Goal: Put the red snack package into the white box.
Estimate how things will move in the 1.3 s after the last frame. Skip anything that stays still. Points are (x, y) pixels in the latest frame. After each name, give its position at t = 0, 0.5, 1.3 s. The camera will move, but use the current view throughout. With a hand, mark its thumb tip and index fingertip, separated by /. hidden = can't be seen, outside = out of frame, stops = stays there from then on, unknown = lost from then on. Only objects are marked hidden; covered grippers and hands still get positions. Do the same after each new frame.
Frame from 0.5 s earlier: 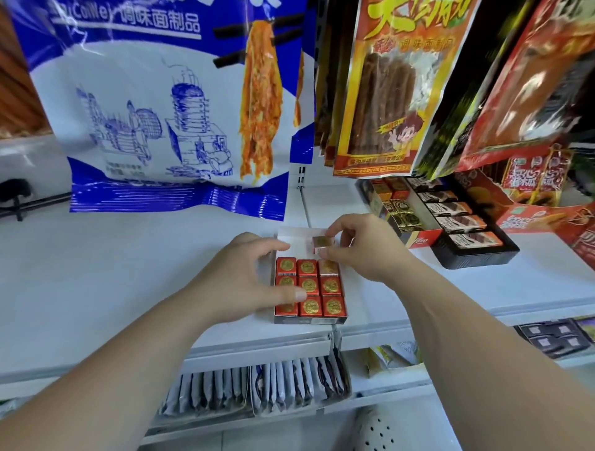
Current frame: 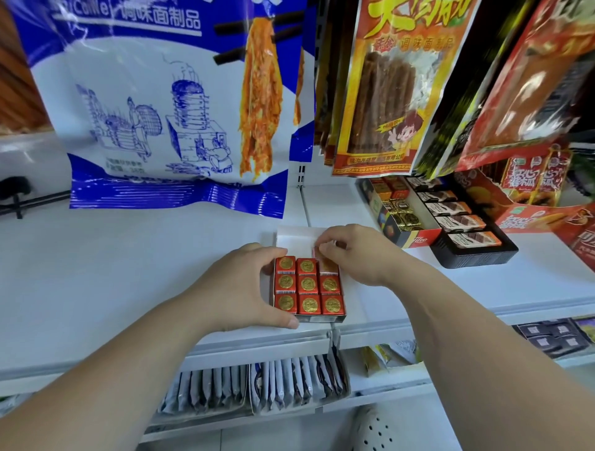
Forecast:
small red and gold snack package: (324, 253) (331, 237) (362, 191)
white box of red snacks: (308, 277) (319, 259) (353, 210)
left hand: (303, 325)/(288, 244) (328, 297)/(300, 239) (355, 226)/(340, 206)
right hand: (323, 242)/(316, 251) (379, 236)/(388, 230) (394, 241)/(393, 229)

